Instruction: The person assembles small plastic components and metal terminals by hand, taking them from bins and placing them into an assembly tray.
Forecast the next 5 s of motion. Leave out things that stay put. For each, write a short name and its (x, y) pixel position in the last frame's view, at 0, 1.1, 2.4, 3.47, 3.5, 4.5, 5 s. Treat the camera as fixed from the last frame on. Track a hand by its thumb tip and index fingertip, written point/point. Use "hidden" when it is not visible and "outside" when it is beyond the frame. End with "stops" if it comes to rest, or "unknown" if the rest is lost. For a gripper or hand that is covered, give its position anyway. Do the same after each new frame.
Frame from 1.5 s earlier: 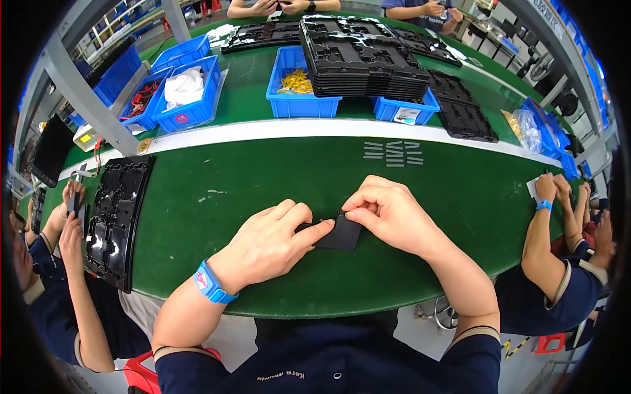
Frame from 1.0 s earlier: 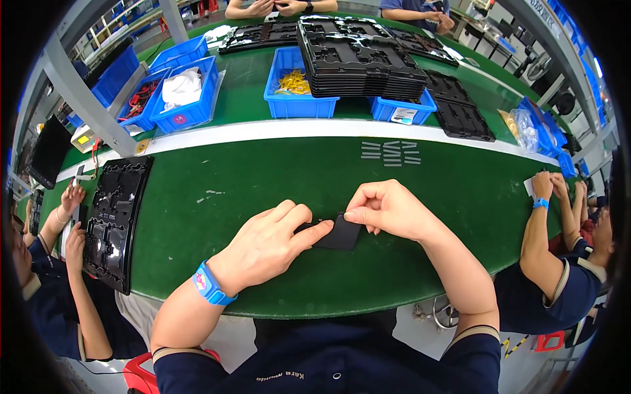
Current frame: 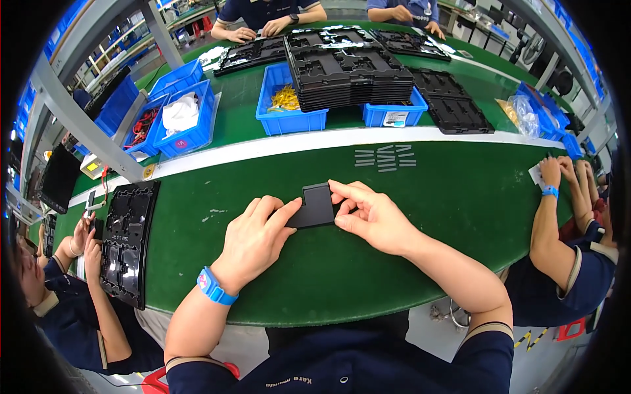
black L-shaped plate: (314, 209) (332, 222) (184, 205) stops
small bunch of yellow-backed strips: hidden hidden hidden hidden hidden (435, 141) (424, 156)
left hand: (288, 232)/(299, 202) (302, 237)/(317, 212) (327, 227)/(336, 216) (356, 228)/(352, 228) (356, 228)/(351, 228) (325, 241)/(336, 232) (325, 241)/(331, 232)
right hand: (336, 223)/(325, 182) (340, 199)/(345, 204) (408, 109)/(423, 106) (441, 84)/(442, 73) (440, 85)/(441, 73) (441, 141)/(442, 143) (431, 154)/(436, 159)

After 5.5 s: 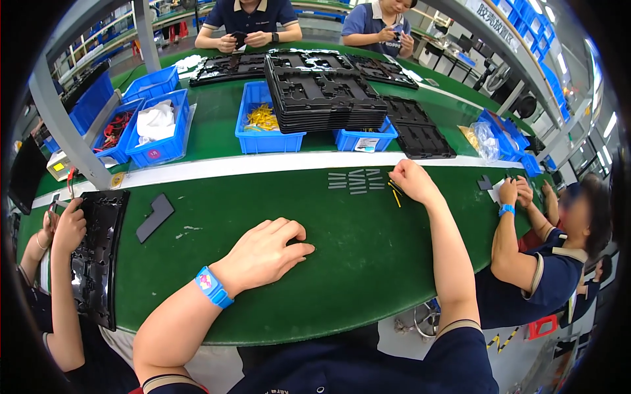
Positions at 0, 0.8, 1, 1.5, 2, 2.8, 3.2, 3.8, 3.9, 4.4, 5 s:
bunch of yellow and black strips: hidden hidden hidden hidden hidden hidden hidden (409, 141) (410, 158) (399, 177) (399, 179)
left hand: (297, 260)/(309, 250) (296, 260)/(308, 250) (297, 261)/(309, 249) (301, 260)/(311, 250) (298, 257)/(306, 246) (321, 252)/(318, 246) (312, 256)/(316, 247) (297, 254)/(308, 242) (295, 254)/(306, 243) (292, 254)/(303, 243) (290, 254)/(303, 242)
right hand: (391, 176)/(399, 178) (394, 152)/(397, 143) (391, 124)/(392, 116) (399, 126)/(398, 126) (389, 126)/(388, 117) (392, 121)/(380, 111) (393, 124)/(392, 116) (409, 142)/(416, 144) (409, 160)/(413, 164) (404, 153)/(406, 153) (393, 159)/(397, 159)

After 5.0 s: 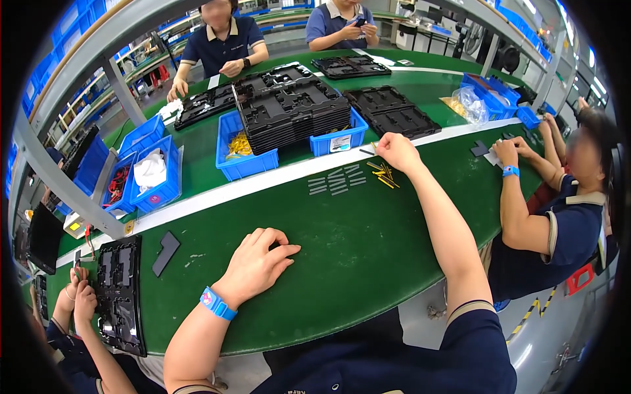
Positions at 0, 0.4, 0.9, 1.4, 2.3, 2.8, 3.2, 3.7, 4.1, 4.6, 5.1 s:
thin gray adhesive strip: hidden hidden hidden hidden (378, 153) (381, 149) (354, 184) (305, 243) (306, 249) (338, 176) (319, 200)
left hand: (288, 263)/(296, 250) (288, 263)/(296, 250) (288, 263)/(296, 250) (288, 265)/(297, 252) (289, 266)/(295, 253) (290, 268)/(299, 256) (304, 263)/(311, 254) (303, 251)/(300, 243) (297, 254)/(299, 252) (285, 250)/(285, 249) (290, 253)/(291, 251)
right hand: (376, 150)/(381, 149) (364, 153)/(373, 149) (379, 154)/(376, 146) (386, 164)/(379, 160) (387, 150)/(383, 148) (383, 151)/(375, 142) (341, 193)/(339, 188) (315, 243)/(310, 237) (314, 249)/(310, 244) (340, 175)/(342, 172) (324, 199)/(323, 196)

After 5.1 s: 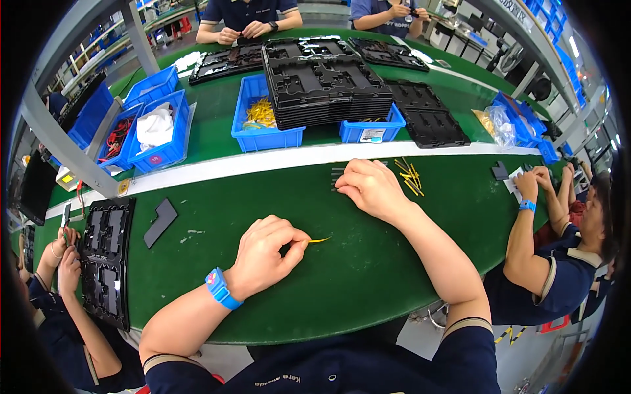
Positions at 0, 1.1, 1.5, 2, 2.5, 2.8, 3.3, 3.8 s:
curled yellow backing strip: (317, 240) (301, 192) (304, 191) (307, 190) (293, 191) (304, 192) (298, 192) (298, 192)
left hand: (299, 243)/(300, 241) (289, 201)/(288, 202) (309, 210)/(305, 214) (312, 215)/(309, 216) (304, 226)/(304, 224) (318, 232)/(317, 228) (331, 245)/(329, 230) (320, 246)/(319, 236)
right hand: (343, 189)/(343, 185) (409, 159)/(411, 155) (429, 159)/(432, 159) (405, 204)/(400, 199) (379, 220)/(371, 219) (377, 230)/(377, 221) (355, 230)/(354, 225) (343, 227)/(335, 213)

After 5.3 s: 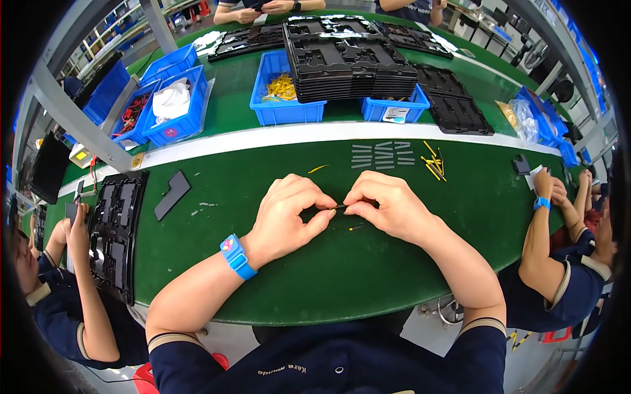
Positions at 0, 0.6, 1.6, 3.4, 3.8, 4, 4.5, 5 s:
thin gray adhesive strip: (338, 207) (340, 210) (340, 210) hidden (360, 180) stops
gray strip with yellow tab: hidden (389, 211) (389, 211) (389, 211) (389, 211) (389, 211) (386, 219) (338, 207)
left hand: (328, 213)/(328, 204) (320, 203)/(321, 195) (302, 185)/(304, 182) (302, 187)/(302, 188) (304, 187)/(304, 189) (301, 185)/(301, 187) (313, 199)/(320, 194) (326, 210)/(330, 204)
right hand: (350, 208)/(349, 201) (359, 189)/(359, 184) (376, 163)/(378, 159) (379, 162)/(376, 155) (372, 179)/(371, 174) (396, 211)/(398, 199) (390, 216)/(397, 207) (350, 210)/(348, 203)

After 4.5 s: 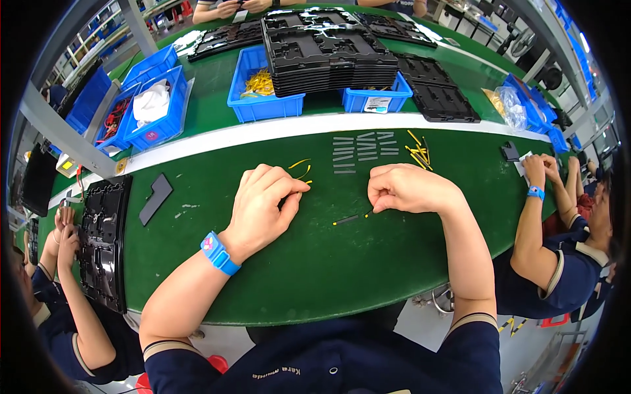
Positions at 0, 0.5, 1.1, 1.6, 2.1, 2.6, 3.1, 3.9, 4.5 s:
gray strip with yellow tab: (346, 220) (346, 220) (346, 220) (346, 220) (334, 204) (320, 207) (388, 154) hidden hidden
gray strip with yellow tab: (371, 212) (321, 203) (383, 141) hidden hidden hidden hidden hidden hidden
left hand: (295, 195)/(301, 190) (309, 206)/(312, 200) (284, 185)/(284, 188) (286, 184)/(284, 185) (299, 198)/(300, 192) (305, 209)/(307, 207) (284, 187)/(285, 187) (291, 190)/(288, 190) (294, 194)/(292, 191)
right hand: (376, 209)/(382, 200) (333, 205)/(331, 198) (386, 141)/(385, 138) (365, 179)/(367, 172) (340, 204)/(346, 197) (330, 210)/(328, 204) (395, 155)/(397, 151) (405, 142)/(412, 136) (370, 144)/(371, 136)

